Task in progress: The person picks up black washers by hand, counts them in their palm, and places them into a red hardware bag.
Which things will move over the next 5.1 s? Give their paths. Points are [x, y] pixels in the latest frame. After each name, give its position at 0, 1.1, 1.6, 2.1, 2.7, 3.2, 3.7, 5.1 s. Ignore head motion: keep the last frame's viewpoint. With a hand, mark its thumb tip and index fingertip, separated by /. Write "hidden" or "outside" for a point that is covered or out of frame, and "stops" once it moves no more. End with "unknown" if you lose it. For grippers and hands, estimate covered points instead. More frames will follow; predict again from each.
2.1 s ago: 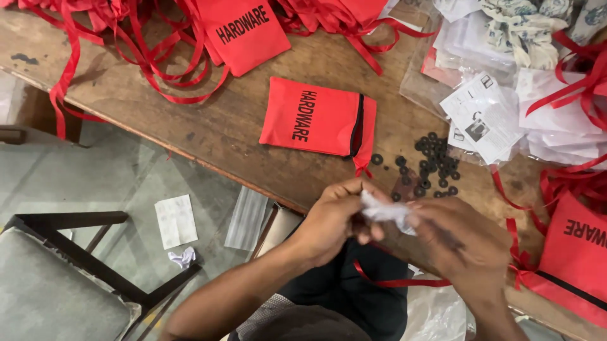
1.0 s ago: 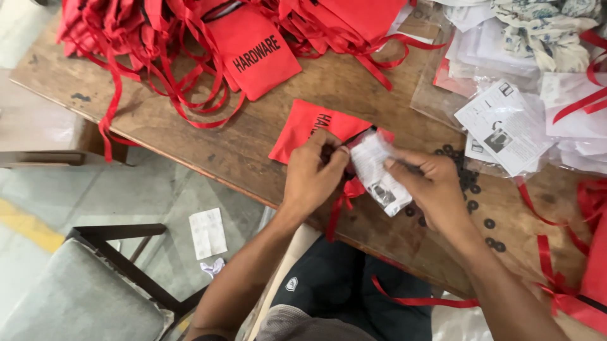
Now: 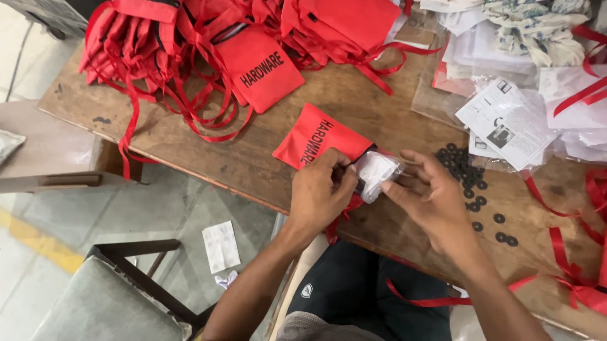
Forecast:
red HARDWARE zip bag: [322, 147] [329, 158] [326, 160] [337, 159] [363, 164] [369, 160] [343, 154] outside
left hand: [351, 168]/[344, 166] [353, 178]/[359, 148] [350, 178]/[353, 145] [333, 164]/[349, 143] [346, 161]/[358, 141] [348, 202]/[338, 173] [330, 196]/[323, 177] [398, 247]/[404, 237]
right hand: [384, 189]/[396, 150] [389, 196]/[374, 173] [368, 199]/[363, 189] [350, 216]/[338, 197] [357, 222]/[352, 208] [364, 207]/[364, 197] [396, 167]/[412, 143] outside

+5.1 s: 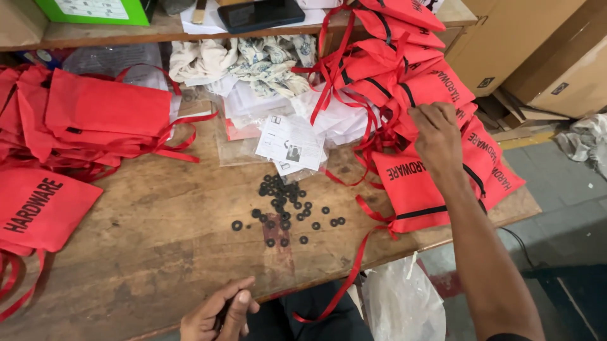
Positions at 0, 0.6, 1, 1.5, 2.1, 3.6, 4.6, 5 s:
red HARDWARE zip bag: [434, 93] [414, 112] hidden hidden hidden hidden hidden hidden
left hand: [244, 293]/[247, 280] [253, 322]/[263, 303] unknown
right hand: [425, 127]/[412, 111] [426, 150]/[422, 138] [289, 220]/[282, 213] [261, 225]/[252, 211] [268, 240]/[259, 231] [271, 241]/[256, 235] [260, 253]/[255, 243] [256, 234]/[249, 227]

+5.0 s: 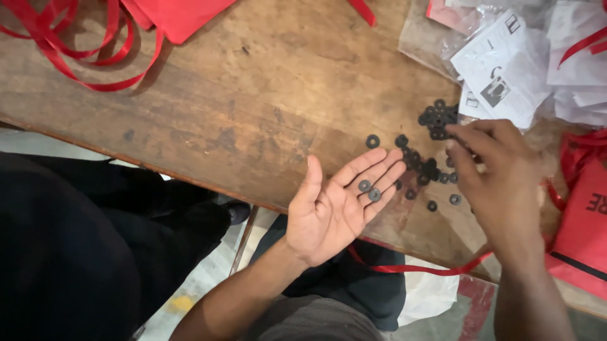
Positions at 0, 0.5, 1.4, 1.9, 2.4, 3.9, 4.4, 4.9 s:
handful of black washers: [370, 190] [375, 193] [376, 185] [378, 185] [377, 182] [385, 187] stops
right hand: [454, 148]/[453, 132] [434, 166]/[433, 155] [473, 153]/[476, 139] [456, 120]/[456, 113] [426, 198]/[421, 178] [455, 178]/[454, 161] [454, 131]/[457, 114] [436, 121]/[438, 115]

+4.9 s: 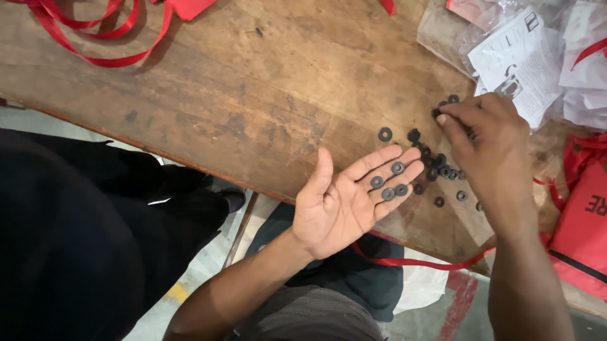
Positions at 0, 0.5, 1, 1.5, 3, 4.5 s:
handful of black washers: [391, 184] [389, 183] [379, 182] [380, 187] stops
left hand: [320, 145]/[399, 148] [316, 145]/[397, 146] [295, 141]/[394, 142] [301, 146]/[394, 147] [297, 142]/[396, 139] [343, 148]/[403, 143]
right hand: [444, 119]/[446, 112] [455, 158]/[457, 158] [446, 196]/[445, 178] [458, 128]/[462, 120] [373, 240]/[355, 203] [451, 183]/[437, 149]

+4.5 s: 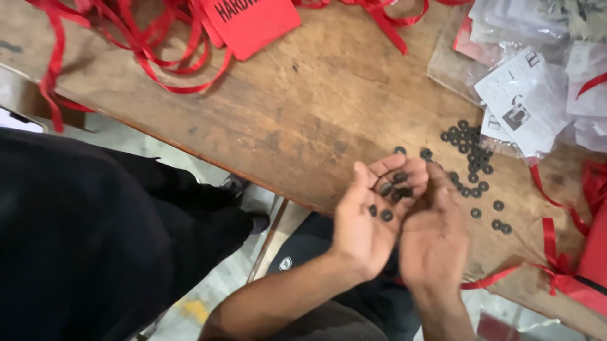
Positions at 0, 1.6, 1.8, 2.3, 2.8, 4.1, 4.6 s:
handful of black washers: [391, 195] [370, 153] [369, 161] [396, 181] [390, 172] hidden hidden
red HARDWARE zip bag: hidden outside outside [297, 116] [308, 123] [338, 117] [342, 120]
left hand: [356, 165]/[405, 161] outside outside [342, 174]/[341, 158] [336, 141]/[330, 135] [328, 127]/[317, 116] [355, 119]/[352, 116]
right hand: [448, 192]/[434, 165] [392, 123]/[370, 121] [387, 129]/[360, 128] [430, 153]/[401, 147] [420, 138]/[375, 139] [424, 75]/[328, 83] [522, 129]/[553, 93]

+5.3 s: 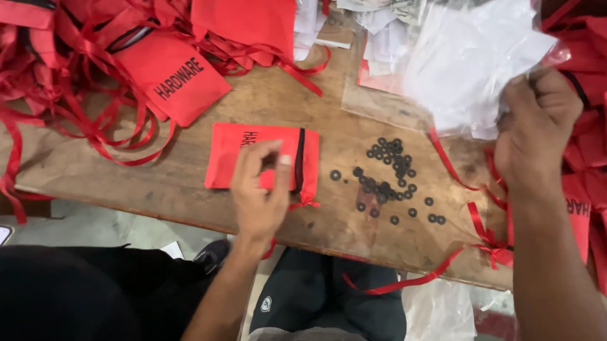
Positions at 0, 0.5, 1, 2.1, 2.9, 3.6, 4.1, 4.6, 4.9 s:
red HARDWARE zip bag: [263, 160] [263, 160] [263, 160] [263, 160] [263, 160] [248, 163] [243, 164] [245, 165] [254, 167]
instruction leaflets in plastic sleeves: [474, 66] [383, 145] [329, 188] [362, 235] [354, 231] [326, 173] [302, 207] [305, 185] [293, 181]
left hand: [286, 156]/[279, 144] [315, 168]/[318, 153] [312, 185]/[331, 165] [336, 226]/[351, 219] [336, 215]/[332, 202] [283, 164]/[275, 164] [285, 174]/[280, 173] [288, 179]/[283, 171] [289, 179]/[288, 170]
right hand: [517, 99]/[511, 109] [470, 145]/[479, 152] [374, 239]/[353, 223] [407, 209]/[397, 202] [377, 242]/[386, 220] [344, 167]/[335, 161] [297, 179]/[290, 169] [321, 199]/[327, 184] [312, 191]/[301, 183]

